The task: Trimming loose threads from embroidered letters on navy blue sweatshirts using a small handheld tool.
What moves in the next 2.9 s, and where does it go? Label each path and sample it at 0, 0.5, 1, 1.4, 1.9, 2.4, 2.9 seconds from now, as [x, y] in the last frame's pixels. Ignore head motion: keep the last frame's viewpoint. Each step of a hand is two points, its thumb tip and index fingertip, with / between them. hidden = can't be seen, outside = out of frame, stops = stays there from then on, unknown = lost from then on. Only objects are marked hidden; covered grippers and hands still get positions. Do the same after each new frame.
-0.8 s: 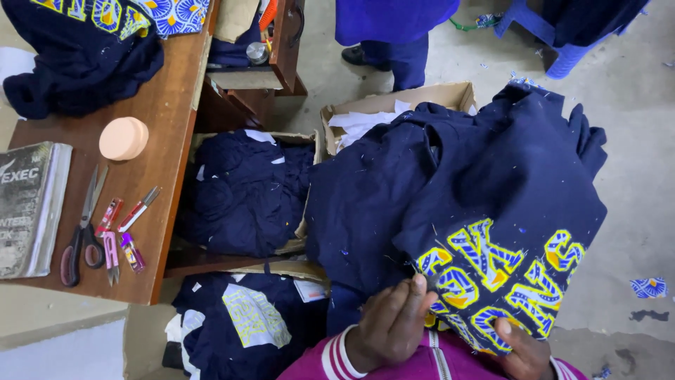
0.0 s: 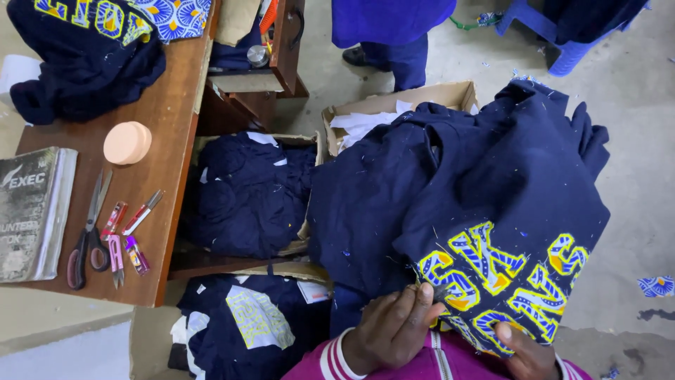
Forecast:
navy sweatshirt with yellow-edged patterned letters: [498, 218] [499, 219] [508, 223] [510, 224] stops
small purple handheld tool: hidden hidden [379, 272] [392, 276] [397, 273] [400, 274] [404, 280]
left hand: [444, 306]/[427, 286] [441, 310]/[428, 287] [428, 296]/[434, 286] [431, 291]/[441, 291] [438, 292]/[444, 285] [433, 289]/[447, 284] [439, 289]/[440, 273]
right hand: [501, 320]/[501, 265] [504, 316]/[500, 263] [501, 316]/[498, 264] [500, 321]/[494, 268] [498, 319]/[494, 269] [497, 319]/[491, 272] [492, 320]/[482, 273]

